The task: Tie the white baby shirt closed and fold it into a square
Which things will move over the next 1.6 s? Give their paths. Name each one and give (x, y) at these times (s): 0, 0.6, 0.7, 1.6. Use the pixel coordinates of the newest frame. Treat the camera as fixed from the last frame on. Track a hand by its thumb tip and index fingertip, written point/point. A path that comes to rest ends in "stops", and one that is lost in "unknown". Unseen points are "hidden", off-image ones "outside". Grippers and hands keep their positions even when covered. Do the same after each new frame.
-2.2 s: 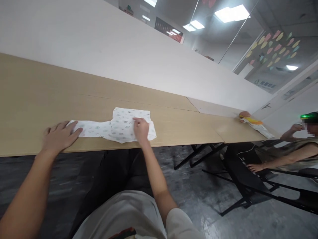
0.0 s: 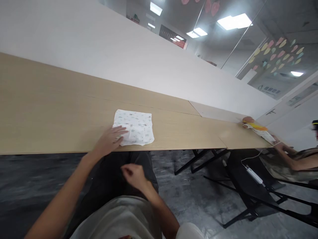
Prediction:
left hand: (124, 137)/(130, 132) (111, 138)/(115, 136) (110, 137)/(115, 135) (113, 112)/(116, 112)
right hand: (125, 169)/(120, 167) (155, 139)/(150, 136) (153, 138)/(150, 137) (148, 117)/(149, 121)

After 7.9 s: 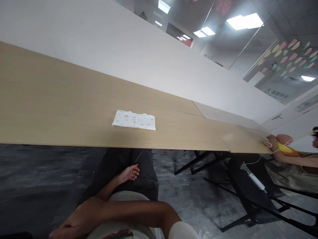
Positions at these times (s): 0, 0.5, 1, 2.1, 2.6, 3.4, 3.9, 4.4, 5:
white patterned baby shirt: (135, 120) (135, 120) (135, 120) (135, 120) (134, 121) (140, 113) (136, 133) (135, 126) (135, 126)
right hand: outside (94, 189)/(100, 191) (131, 160)/(130, 159) (126, 169)/(123, 162) (151, 118)/(151, 118) (171, 90)/(173, 95) (165, 122)/(167, 122) (168, 117)/(167, 116) (168, 117)/(166, 114)

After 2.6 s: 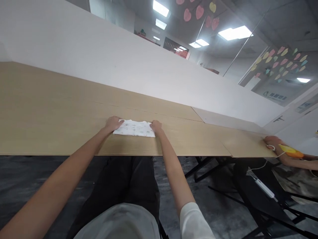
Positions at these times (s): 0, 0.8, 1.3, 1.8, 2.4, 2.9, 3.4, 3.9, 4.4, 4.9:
white patterned baby shirt: (135, 128) (139, 121) (136, 140) (135, 134) stops
left hand: (124, 120)/(123, 120) (125, 91)/(120, 85) (112, 125)/(109, 122) (102, 117)/(99, 116) (112, 117)/(114, 113) (138, 123)/(139, 122) (138, 122)/(139, 123) (140, 120)/(140, 122) (142, 122)/(142, 123) (140, 127)/(139, 128)
right hand: (151, 125)/(151, 125) (168, 99)/(170, 102) (165, 128)/(166, 128) (168, 123)/(167, 123) (168, 124)/(165, 120) (142, 123)/(140, 122) (143, 122)/(141, 122) (143, 122)/(141, 123) stops

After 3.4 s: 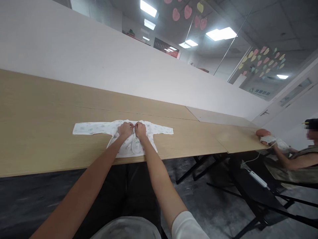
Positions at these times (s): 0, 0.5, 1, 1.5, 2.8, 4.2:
left hand: (132, 126)/(133, 127) (134, 124)/(134, 126) (136, 126)/(136, 127) (135, 132)/(133, 132) (135, 131)/(135, 132) (136, 138)/(133, 139)

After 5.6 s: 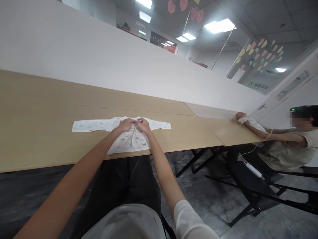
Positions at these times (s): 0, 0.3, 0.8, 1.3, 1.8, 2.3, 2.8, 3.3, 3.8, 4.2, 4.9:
left hand: (131, 125)/(137, 124) (131, 123)/(134, 121) (133, 122)/(134, 122) (132, 121)/(133, 121) (133, 122)/(134, 122) (131, 122)/(132, 123) (128, 127)/(131, 127) (134, 128)/(134, 129) (133, 126)/(133, 126) (133, 126)/(133, 125) (129, 130)/(130, 131)
right hand: (136, 124)/(137, 122) (137, 124)/(135, 121) (137, 124)/(135, 121) (137, 122)/(134, 120) (134, 123)/(134, 121) (136, 124)/(135, 121) (133, 126)/(130, 125) (138, 128)/(135, 123) (137, 127)/(134, 124) (136, 128)/(133, 124) (134, 129)/(132, 129)

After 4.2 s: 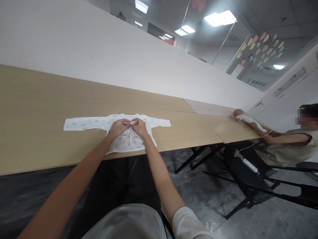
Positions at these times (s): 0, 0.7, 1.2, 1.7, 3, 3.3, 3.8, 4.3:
white patterned baby shirt: (129, 134) (128, 134) (130, 133) (129, 134) (128, 134) (128, 134) (128, 108) (127, 129)
left hand: (131, 124)/(131, 123) (126, 128)/(127, 129) (132, 134)/(133, 135) (132, 133)/(132, 134) (125, 129)/(124, 127) (103, 120)/(100, 118) (94, 88)/(85, 88) (78, 135)/(81, 133)
right hand: (134, 126)/(131, 122) (132, 127)/(130, 127) (135, 134)/(133, 127) (135, 133)/(133, 126) (134, 132)/(134, 132) (148, 120)/(148, 119) (158, 97)/(159, 99) (161, 131)/(160, 132)

